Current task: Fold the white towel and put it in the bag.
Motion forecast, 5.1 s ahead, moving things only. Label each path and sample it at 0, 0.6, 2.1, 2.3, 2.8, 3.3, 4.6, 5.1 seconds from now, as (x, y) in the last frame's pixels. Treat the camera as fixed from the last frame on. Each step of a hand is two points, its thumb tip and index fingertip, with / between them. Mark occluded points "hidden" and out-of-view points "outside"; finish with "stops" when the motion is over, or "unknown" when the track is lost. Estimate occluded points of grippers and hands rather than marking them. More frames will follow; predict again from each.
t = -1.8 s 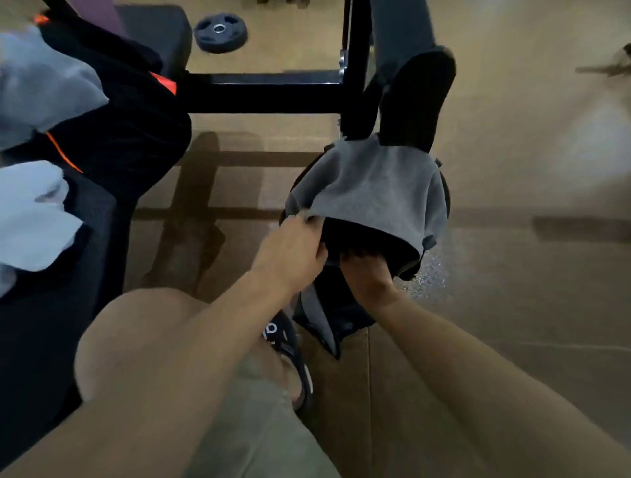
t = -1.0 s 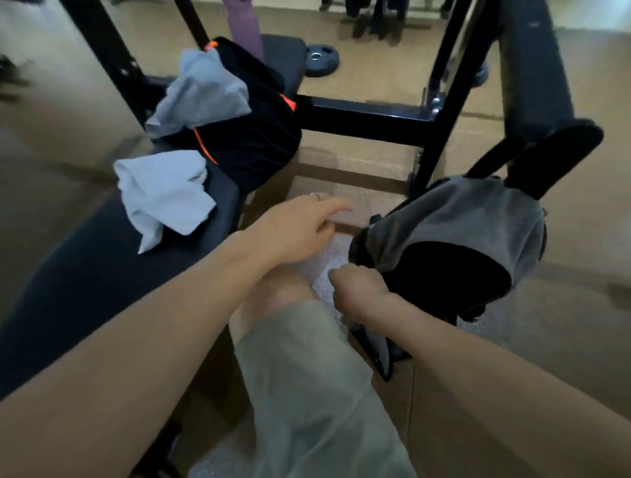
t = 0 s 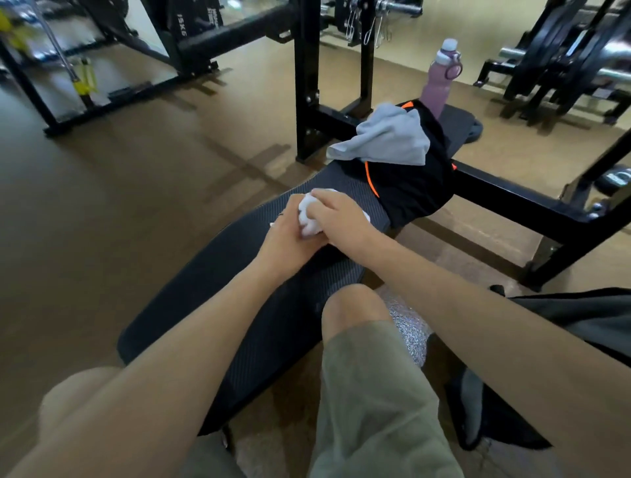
white towel: (311, 214) (275, 254) (279, 215) (269, 214) (268, 272) (236, 226) (271, 283) (270, 275)
left hand: (327, 232)/(314, 210) (237, 209)/(235, 224) (164, 206)/(155, 212) (158, 243)/(134, 247) (142, 296)/(98, 322) (81, 203)/(67, 225) (232, 396)/(229, 390) (228, 350)/(223, 349)
right hand: (310, 211)/(311, 225) (283, 261)/(288, 264) (299, 125)/(292, 129) (336, 124)/(334, 132) (397, 239)/(399, 239) (347, 128)/(346, 140) (393, 234)/(391, 223) (224, 376)/(211, 339)

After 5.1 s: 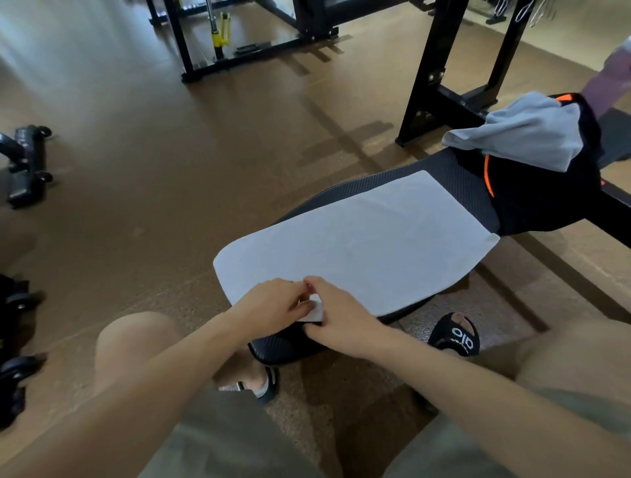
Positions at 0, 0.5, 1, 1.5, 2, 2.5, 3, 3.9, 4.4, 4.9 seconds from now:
white towel: (357, 246) (358, 247) (369, 245) (344, 240) (327, 251) (325, 243) (324, 243) (300, 239) (323, 167) (339, 176)
left hand: (313, 300)/(307, 298) (277, 279)/(279, 274) (291, 281)/(306, 273) (314, 274)/(325, 271) (309, 266)/(325, 256) (282, 257)/(289, 263) (265, 258)/(285, 263) (252, 201)/(242, 203) (204, 128)/(217, 117) (217, 140)/(232, 128)
right hand: (308, 320)/(302, 285) (402, 261)/(406, 259) (480, 259)/(494, 260) (371, 235)/(371, 242) (332, 259)/(326, 240) (315, 267)/(307, 233) (304, 259)/(298, 252) (405, 229)/(403, 228) (441, 112)/(425, 103) (444, 114)/(428, 112)

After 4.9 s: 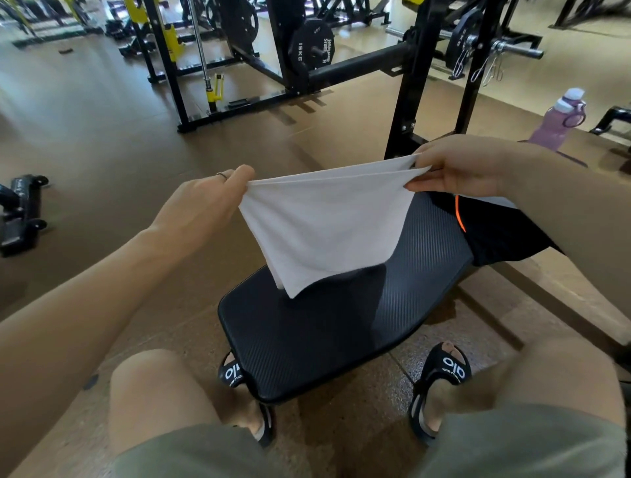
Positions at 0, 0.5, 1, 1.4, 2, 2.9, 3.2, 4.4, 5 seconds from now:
white towel: (327, 223) (330, 211) (348, 280) (353, 283) (361, 267) (366, 263) (381, 239) (388, 254) (371, 249)
left hand: (223, 196)/(236, 187) (232, 190)/(251, 170) (291, 351)/(311, 341) (305, 354)/(329, 336) (332, 294)/(331, 294) (320, 261)/(325, 257) (290, 270)/(298, 262) (304, 254)/(309, 244) (273, 241)/(283, 238)
right hand: (411, 172)/(398, 170) (404, 152)/(396, 148) (428, 304)/(431, 308) (446, 319)/(440, 317) (350, 318)/(339, 292) (369, 228)/(363, 233) (407, 167)/(397, 170) (416, 173)/(410, 175) (448, 168)/(444, 167)

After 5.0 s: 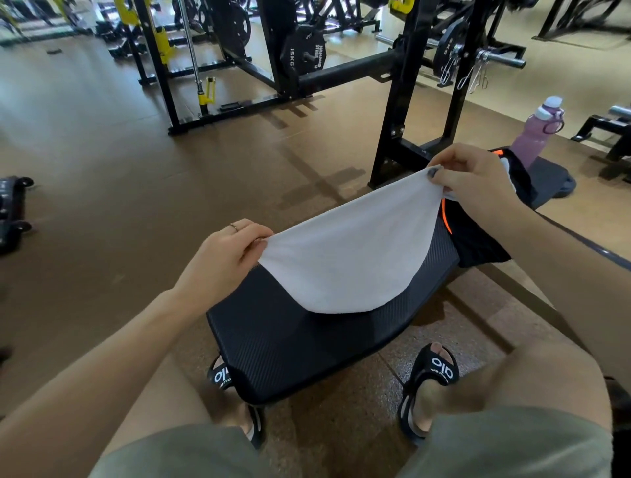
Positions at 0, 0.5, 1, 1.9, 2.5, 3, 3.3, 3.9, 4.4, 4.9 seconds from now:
white towel: (357, 248) (350, 251) (335, 233) (340, 280) (343, 278) (347, 277) (353, 285) (366, 271) stops
left hand: (261, 241)/(271, 238) (269, 251)/(274, 252) (250, 202)/(258, 200) (312, 372)/(326, 365) (321, 355)/(321, 351) (272, 306)/(286, 297) (256, 298)/(274, 293) (334, 220)/(336, 224) (340, 223)/(340, 229) (339, 220)/(344, 224)
right hand: (430, 171)/(427, 170) (434, 177)/(428, 177) (407, 167)/(404, 167) (444, 300)/(431, 292) (331, 362)/(329, 351) (354, 335)/(355, 338) (379, 345)/(383, 347) (424, 289)/(428, 290) (428, 280)/(429, 282) (432, 277)/(435, 281)

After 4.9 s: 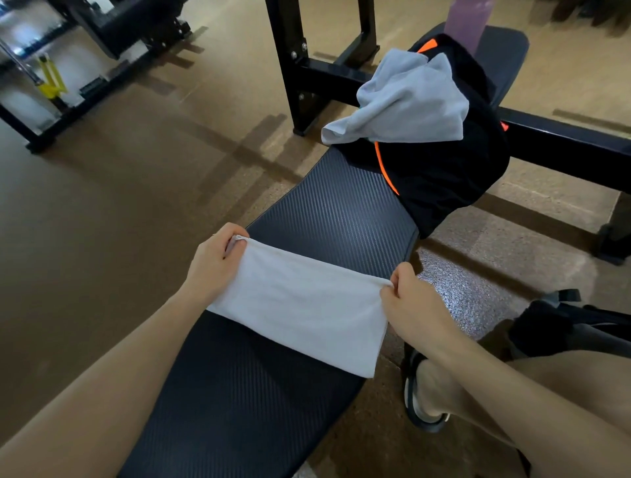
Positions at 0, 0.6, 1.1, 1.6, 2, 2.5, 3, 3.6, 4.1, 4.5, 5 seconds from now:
white towel: (304, 306) (309, 303) (293, 302) (295, 318) (294, 322) (284, 343) (284, 330) (284, 324) (278, 323) (275, 315) (274, 304)
left hand: (239, 239)/(248, 242) (246, 240)/(254, 239) (327, 343)/(317, 298) (350, 425)/(340, 369) (335, 423)/(332, 409) (276, 392)/(281, 409) (264, 365)/(263, 385) (273, 398)/(281, 377) (273, 387)/(267, 372) (246, 344)/(247, 346) (255, 361)/(262, 339)
right hand: (389, 284)/(393, 290) (390, 282)/(396, 285) (355, 312)/(352, 272) (368, 354)/(356, 310) (390, 364)/(346, 344) (337, 366)/(366, 369) (343, 332)/(365, 350) (339, 361)/(338, 355) (334, 342)/(325, 331) (313, 298)/(324, 296) (318, 311)/(307, 304)

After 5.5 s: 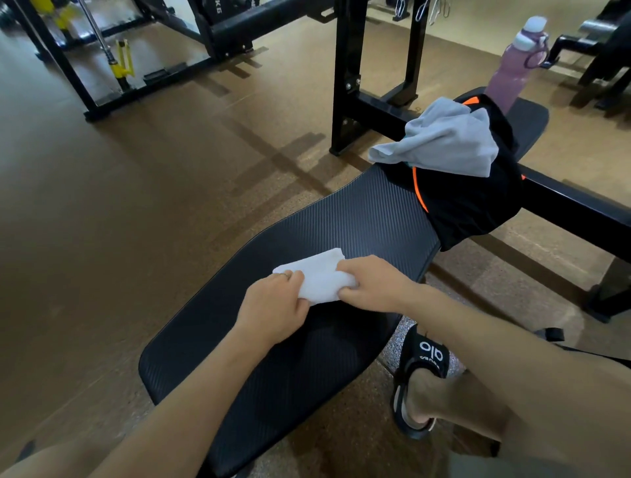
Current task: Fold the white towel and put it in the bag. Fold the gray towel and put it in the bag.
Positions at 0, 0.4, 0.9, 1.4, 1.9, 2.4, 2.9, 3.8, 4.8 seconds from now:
white towel: (317, 277) (312, 278) (347, 300) (610, 405) (599, 452) hidden hidden hidden hidden
gray towel: (444, 139) (444, 139) (444, 139) (444, 139) (444, 139) (444, 139) (444, 139) (449, 152) (501, 353)
left hand: (299, 297)/(292, 295) (289, 274)/(285, 258) (331, 304)/(322, 298) (582, 373)/(586, 348) outside outside (508, 307)/(541, 278) (451, 224)/(425, 169) (487, 315)/(489, 308)
right hand: (343, 288)/(350, 285) (332, 259)/(335, 249) (376, 292)/(362, 262) (626, 429)/(609, 388) outside/(625, 449) (595, 444)/(595, 427) (533, 331)/(530, 324) (452, 182)/(466, 181) (536, 285)/(550, 277)

